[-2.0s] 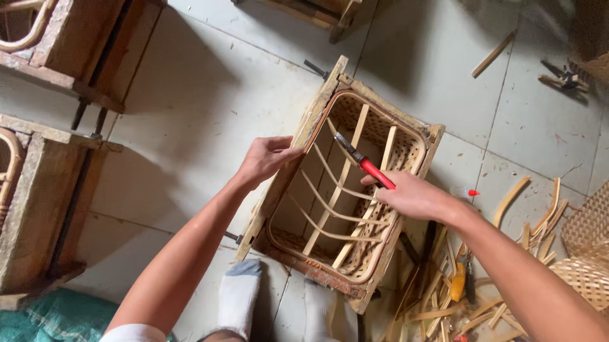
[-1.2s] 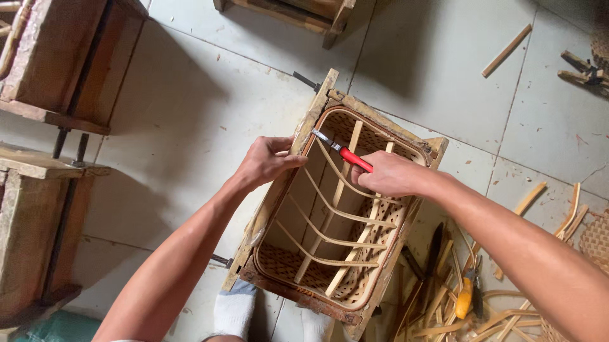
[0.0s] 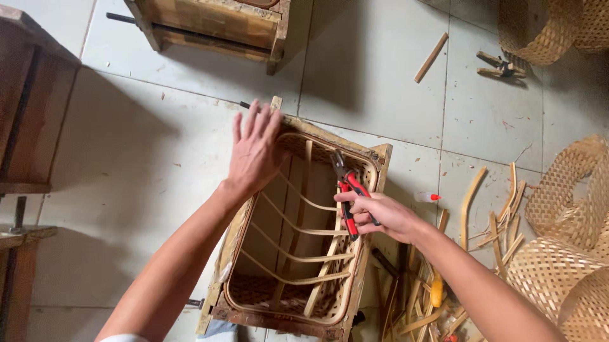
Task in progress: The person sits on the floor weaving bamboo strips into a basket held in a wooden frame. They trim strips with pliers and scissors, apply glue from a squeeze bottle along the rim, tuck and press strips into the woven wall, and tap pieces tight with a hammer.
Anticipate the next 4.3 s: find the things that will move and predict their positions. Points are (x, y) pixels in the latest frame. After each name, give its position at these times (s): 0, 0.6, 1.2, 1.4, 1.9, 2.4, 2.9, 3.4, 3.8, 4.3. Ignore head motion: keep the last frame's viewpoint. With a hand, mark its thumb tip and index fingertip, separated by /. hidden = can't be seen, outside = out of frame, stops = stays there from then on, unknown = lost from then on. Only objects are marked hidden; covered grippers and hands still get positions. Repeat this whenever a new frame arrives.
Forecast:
woven basket in wooden frame: (300, 228) (308, 229) (303, 226) (304, 221) (305, 216) (304, 224) (304, 224) (297, 210) (271, 239) (272, 250)
red-handled pliers: (349, 193) (349, 188) (399, 218) (400, 293) (335, 317) (377, 307) (391, 306) (399, 266) (367, 223) (355, 230)
left hand: (280, 149)/(276, 112) (303, 145)/(304, 123) (270, 149)/(260, 117) (214, 268)/(209, 247) (234, 332)/(262, 308) (236, 319)/(234, 282) (224, 243)/(212, 210) (231, 142)/(222, 131) (171, 283)/(145, 304) (170, 208)/(154, 195)
right hand: (358, 208)/(342, 199) (348, 204)/(333, 196) (393, 242)/(381, 230) (408, 332)/(398, 307) (373, 336)/(353, 303) (382, 334)/(388, 322) (362, 336)/(375, 321) (375, 287)/(390, 283) (369, 251)/(356, 239) (359, 255)/(347, 235)

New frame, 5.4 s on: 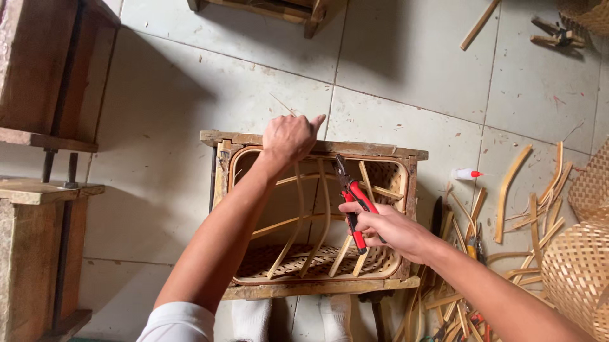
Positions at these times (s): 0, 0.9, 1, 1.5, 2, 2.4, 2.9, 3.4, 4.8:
woven basket in wooden frame: (319, 217) (315, 221) (315, 221) (317, 217) (317, 216) (318, 210) (325, 202) (325, 194) (320, 205)
red-handled pliers: (353, 199) (374, 206) (374, 200) (376, 202) (358, 199) (373, 213) (394, 287) (278, 247) (370, 315)
left hand: (323, 118)/(299, 146) (219, 175)/(209, 155) (225, 210)/(207, 181) (230, 225)/(216, 199) (234, 224)/(219, 198) (223, 229)/(224, 209) (229, 256)/(220, 234) (239, 250)/(224, 228) (242, 296)/(250, 273)
right hand: (359, 226)/(344, 211) (382, 235)/(362, 223) (384, 229)/(364, 216) (387, 234)/(371, 226) (366, 233)/(349, 221) (383, 245)/(368, 235) (403, 301)/(394, 282) (308, 273)/(317, 263) (397, 313)/(402, 307)

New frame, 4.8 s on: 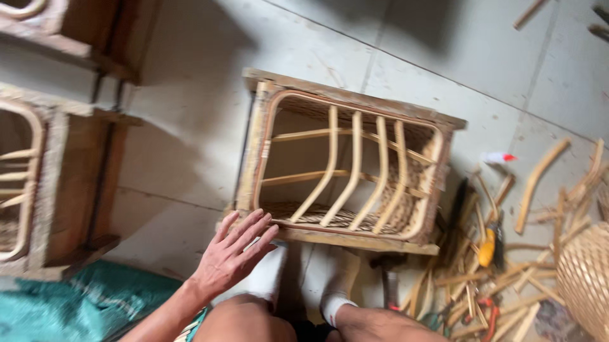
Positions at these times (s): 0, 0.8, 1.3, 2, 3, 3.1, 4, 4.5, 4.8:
woven basket in wooden frame: (347, 163) (347, 163) (347, 163) (337, 170) (336, 174) (335, 176) (329, 181) (319, 182) (316, 183)
dark metal hammer: (386, 274) (417, 294) (374, 256) (450, 107) (453, 83) (444, 103) (507, 110) (489, 133) (509, 147)
left hand: (261, 244)/(272, 221) (274, 245)/(307, 225) (276, 244)/(307, 225) (253, 166)/(240, 146) (250, 171)/(236, 152) (247, 173)/(233, 153) (240, 173)/(226, 152) (234, 173)/(219, 152) (229, 171)/(217, 150)
right hand: (402, 290)/(407, 287) (398, 298)/(404, 297) (356, 275)/(354, 254) (417, 138)/(408, 144) (415, 135)/(404, 138) (414, 143)/(404, 140) (447, 146)/(435, 152) (439, 147)/(428, 145) (456, 163)/(450, 158)

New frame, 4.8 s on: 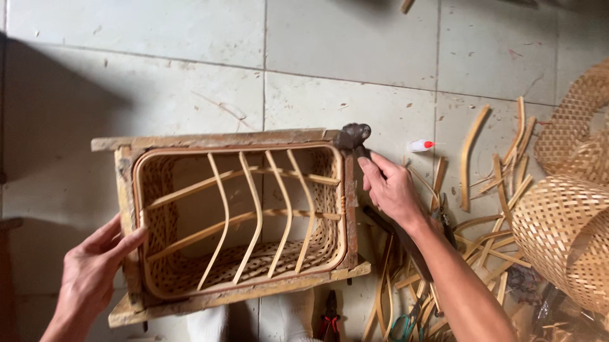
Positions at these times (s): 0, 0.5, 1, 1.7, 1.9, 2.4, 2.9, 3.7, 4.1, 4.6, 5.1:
woven basket in wooden frame: (238, 220) (241, 217) (267, 195) (260, 195) (257, 190) (257, 186) (263, 189) (255, 190) (258, 193) (240, 213) (252, 207)
dark metal hammer: (364, 160) (379, 245) hidden hidden hidden hidden hidden hidden hidden hidden hidden
left hand: (135, 237)/(123, 216) (136, 231)/(126, 216) (171, 221)/(133, 203) (165, 213)/(144, 180) (165, 215)/(145, 183) (166, 217)/(147, 186) (162, 217)/(156, 181) (162, 257)/(140, 241) (166, 273)/(155, 239) (140, 270)/(120, 254) (128, 255)/(128, 254)
right hand: (367, 165)/(365, 159) (381, 268)/(379, 257) (368, 229)/(374, 228) (171, 186)/(179, 184) (175, 187)/(182, 183) (176, 191)/(179, 186) (183, 185)/(189, 182) (181, 237)/(203, 225) (182, 232)/(188, 230) (408, 158)/(408, 149) (414, 128)/(425, 133)

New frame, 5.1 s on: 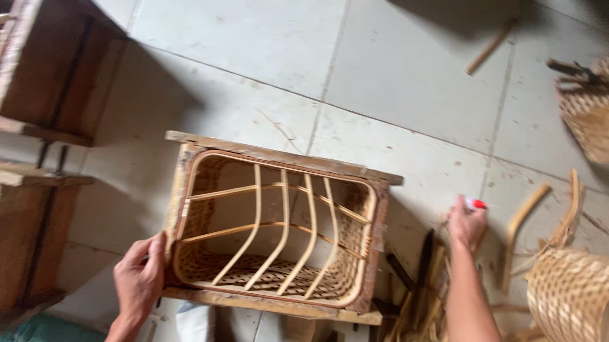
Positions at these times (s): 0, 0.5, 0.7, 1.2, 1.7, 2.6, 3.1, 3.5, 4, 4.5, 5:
woven basket in wooden frame: (278, 228) (293, 225) (299, 225) (302, 226) (299, 225) (289, 229) (284, 228) (281, 228) (279, 231) (271, 232) (267, 236)
glue squeeze bottle with red cap: (471, 203) (311, 183) (289, 170) (282, 165) (285, 168) (330, 180) (334, 181) (361, 189) (374, 193) (392, 197) (385, 263)
left hand: (160, 240)/(160, 239) (225, 163)/(191, 117) (226, 162)/(195, 120) (227, 163)/(199, 121) (224, 162)/(196, 121) (220, 167)/(193, 123) (217, 165)/(189, 123) (215, 164)/(188, 122) (215, 163)/(186, 123) (210, 163)/(181, 122) (207, 164)/(179, 122)
right hand: (459, 192)/(470, 200) (309, 198)/(318, 171) (290, 186)/(298, 158) (287, 182)/(291, 154) (293, 181)/(293, 157) (334, 194)/(337, 169) (338, 195)/(340, 171) (363, 202)/(368, 178) (377, 207)/(381, 185) (396, 208)/(401, 190) (386, 270)/(381, 267)

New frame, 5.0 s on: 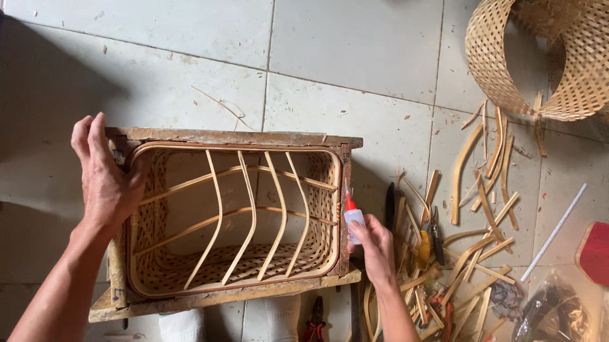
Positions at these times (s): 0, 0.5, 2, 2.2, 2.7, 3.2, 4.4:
woven basket in wooden frame: (234, 220) (234, 219) (235, 213) (235, 212) (246, 186) (240, 189) (240, 189)
glue squeeze bottle with red cap: (354, 220) (350, 222) (351, 270) (350, 282) (346, 294) (338, 280) (306, 273)
left hand: (149, 156)/(99, 113) (149, 155)/(98, 112) (151, 151)/(95, 110) (151, 152)/(96, 108) (166, 127)/(126, 71) (214, 291)/(212, 290) (222, 270)/(225, 285)
right hand: (356, 227)/(351, 224) (352, 226)/(349, 230) (352, 273)/(348, 277) (353, 283)/(349, 285) (342, 305)/(354, 281) (336, 291)/(344, 266) (308, 285)/(308, 260)

